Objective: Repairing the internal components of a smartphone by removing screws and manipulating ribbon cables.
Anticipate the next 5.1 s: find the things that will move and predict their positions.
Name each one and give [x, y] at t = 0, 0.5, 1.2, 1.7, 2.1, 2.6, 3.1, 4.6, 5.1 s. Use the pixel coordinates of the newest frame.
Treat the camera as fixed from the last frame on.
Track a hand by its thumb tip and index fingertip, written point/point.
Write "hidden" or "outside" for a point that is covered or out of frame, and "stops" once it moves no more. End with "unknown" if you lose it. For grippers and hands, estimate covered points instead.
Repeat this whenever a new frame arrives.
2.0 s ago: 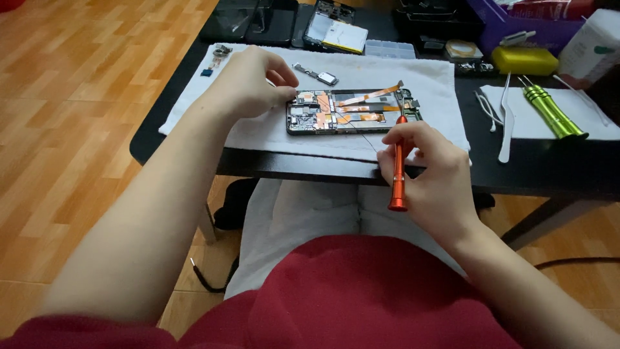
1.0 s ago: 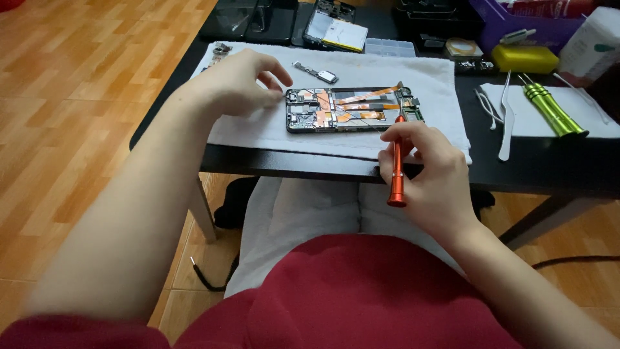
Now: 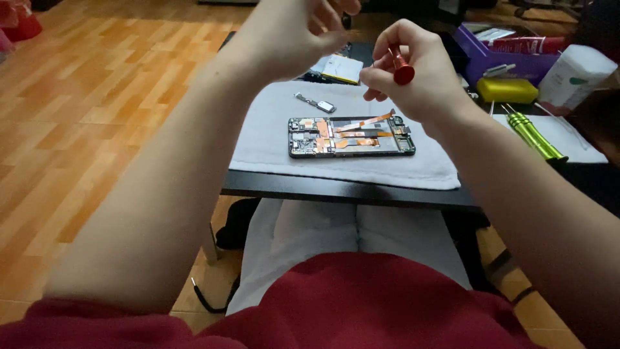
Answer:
orange precision screwdriver: [398, 62] [413, 61] [437, 66] [492, 51] [376, 64] [352, 82] [343, 87] [317, 98] [315, 105]
thin antenna cable: [355, 112] [350, 92] [359, 88] [341, 97] [356, 97] [340, 98] [324, 99] hidden hidden
left hand: [352, 38]/[354, 15] [325, 79]/[333, 99] [333, 80]/[336, 100] [317, 105]/[319, 98] [320, 97]/[320, 89] [327, 94]/[327, 87] [274, 61]/[285, 61] [290, 95]/[298, 92] [288, 104]/[298, 100]
right hand: [359, 76]/[375, 60] [376, 59]/[381, 53] [396, 64]/[399, 55] [450, 37]/[441, 43] [339, 73]/[342, 72] [335, 96]/[334, 90] [331, 99]/[337, 88] [311, 106]/[305, 98] [314, 117]/[303, 106]

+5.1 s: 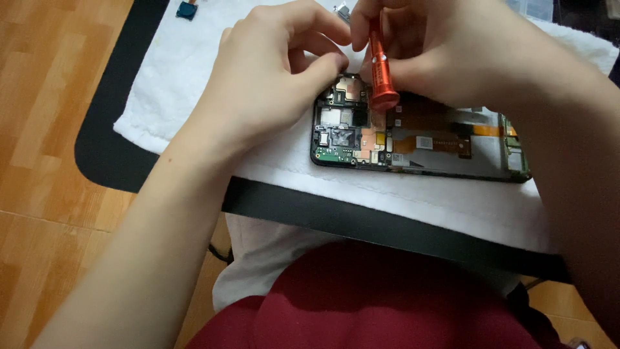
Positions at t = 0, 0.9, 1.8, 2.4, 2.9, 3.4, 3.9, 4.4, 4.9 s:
orange precision screwdriver: [379, 58] [375, 51] [383, 47] [415, 48] [414, 50] [416, 50] stops
left hand: [329, 60]/[350, 50] [334, 60]/[349, 50] [301, 67]/[336, 68] [314, 89]/[336, 83] [325, 74]/[346, 85] [316, 70]/[349, 84] [312, 71]/[348, 86] [323, 72]/[350, 88] [325, 73]/[350, 91]
right hand: [372, 81]/[357, 58] [375, 71]/[357, 56] [363, 77]/[364, 56] [416, 71]/[398, 54] [422, 76]/[397, 58] [410, 76]/[396, 60] [411, 78]/[398, 64] stops

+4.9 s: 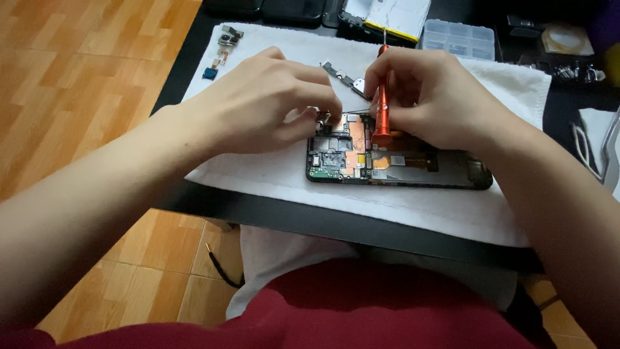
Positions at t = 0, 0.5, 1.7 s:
orange precision screwdriver: [383, 92] [383, 93] [528, 109]
thin antenna cable: [363, 111] [362, 111] [396, 116]
right hand: [381, 111]/[370, 101] [392, 112]/[370, 101] [532, 105]/[510, 119]

